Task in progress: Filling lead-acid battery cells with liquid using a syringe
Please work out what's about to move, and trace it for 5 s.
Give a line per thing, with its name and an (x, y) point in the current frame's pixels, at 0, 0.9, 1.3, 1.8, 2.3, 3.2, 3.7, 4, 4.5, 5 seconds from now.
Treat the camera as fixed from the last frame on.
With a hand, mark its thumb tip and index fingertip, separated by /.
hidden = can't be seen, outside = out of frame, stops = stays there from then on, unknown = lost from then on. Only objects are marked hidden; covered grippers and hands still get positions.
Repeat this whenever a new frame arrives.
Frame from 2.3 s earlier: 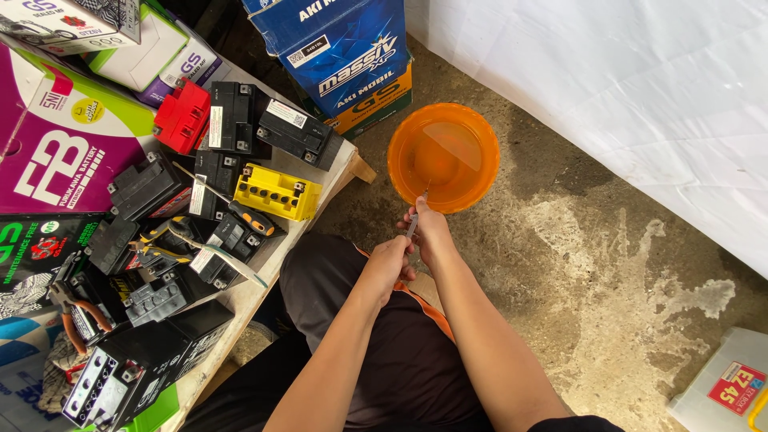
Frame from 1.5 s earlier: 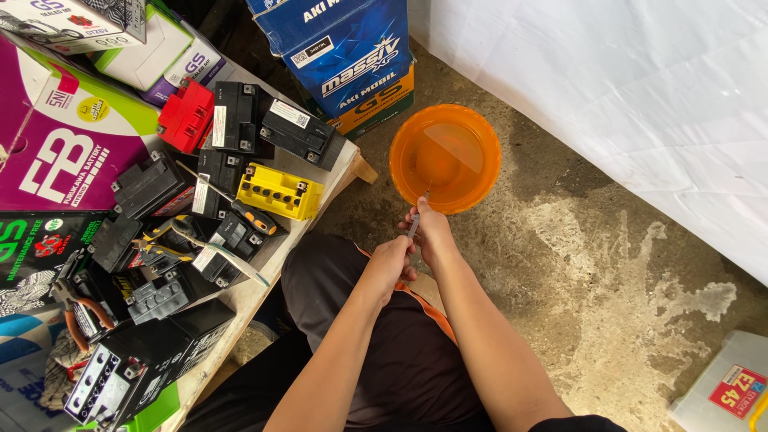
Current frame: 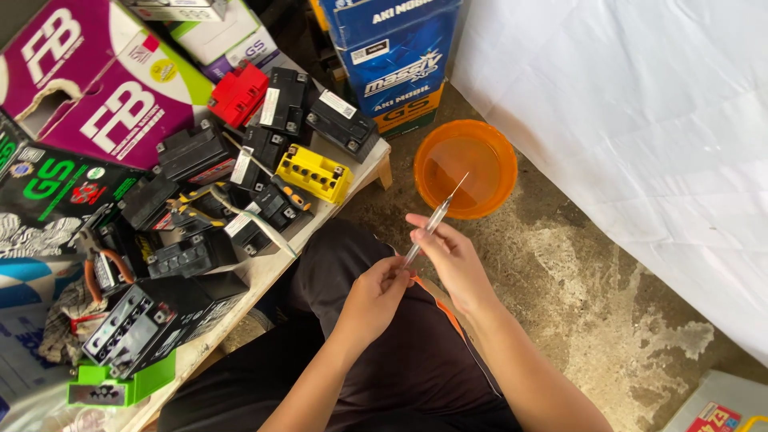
clear plastic syringe with needle: (430, 228) (226, 359) (188, 363) (206, 349) (170, 270) (159, 277) (159, 279) (158, 281) (158, 287) (148, 292)
left hand: (406, 275)/(408, 262) (239, 396)/(238, 374) (222, 404)/(220, 375) (194, 431)/(186, 395) (208, 332)/(121, 316) (230, 320)/(181, 289) stops
right hand: (418, 232)/(411, 218) (207, 390)/(200, 378) (224, 364)/(172, 375) (196, 333)/(174, 339) (181, 283)/(166, 214) (176, 289)/(146, 222) (179, 294)/(147, 228) (177, 294)/(145, 232) (182, 295)/(143, 248) (172, 296)/(133, 253)

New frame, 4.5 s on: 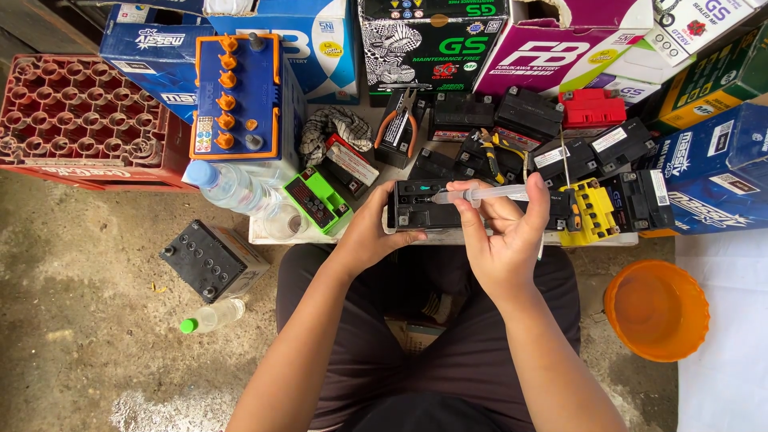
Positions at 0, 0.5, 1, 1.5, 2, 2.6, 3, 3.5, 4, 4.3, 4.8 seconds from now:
right hand: (460, 209)/(542, 174) (461, 206)/(539, 172) (460, 204)/(532, 173) (462, 203)/(526, 173) (462, 202)/(523, 173) (462, 203)/(518, 175) (462, 203)/(516, 175) (463, 201)/(514, 176) (462, 200)/(508, 174) (461, 200)/(504, 175) (463, 198)/(500, 174)

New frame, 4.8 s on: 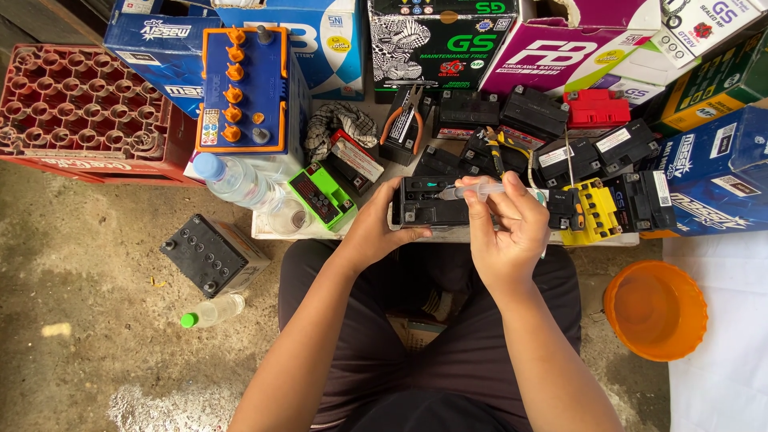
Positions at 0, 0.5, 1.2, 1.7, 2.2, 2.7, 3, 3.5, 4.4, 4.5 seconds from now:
clear plastic syringe with needle: (469, 191) (469, 191) (466, 191) (465, 191) (464, 191) (463, 192) (462, 192) (460, 192) (474, 200) (484, 208)
right hand: (469, 196)/(508, 172) (468, 195)/(504, 172) (466, 194)/(497, 172) (466, 194)/(493, 171) (468, 193)/(490, 174) (467, 193)/(485, 173) (466, 193)/(484, 173) (463, 192)/(479, 175) (480, 204)/(504, 192) (487, 214)/(520, 199)

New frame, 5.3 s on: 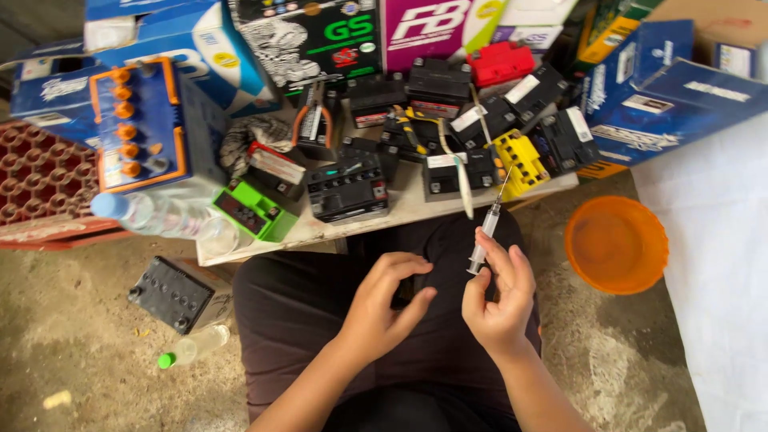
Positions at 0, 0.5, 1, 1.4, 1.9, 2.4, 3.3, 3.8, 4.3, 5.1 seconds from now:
clear plastic syringe with needle: (485, 236) (558, 233) (572, 253) (567, 261) (556, 265) (552, 259) (548, 257) (539, 254) (534, 255) (531, 257)
left hand: (431, 297)/(426, 268) (541, 260)/(535, 241) (560, 267)/(555, 268) (555, 273)/(548, 277) (553, 270)/(542, 287) (546, 263)/(542, 279) (543, 259)/(539, 269) (538, 254)/(533, 264) stops
right hand: (481, 271)/(511, 248) (552, 269)/(591, 238) (588, 277)/(620, 277) (568, 259)/(546, 256) (559, 259)/(534, 257) (562, 256)/(538, 256) (559, 250)/(539, 252) (550, 248)/(532, 250) stops

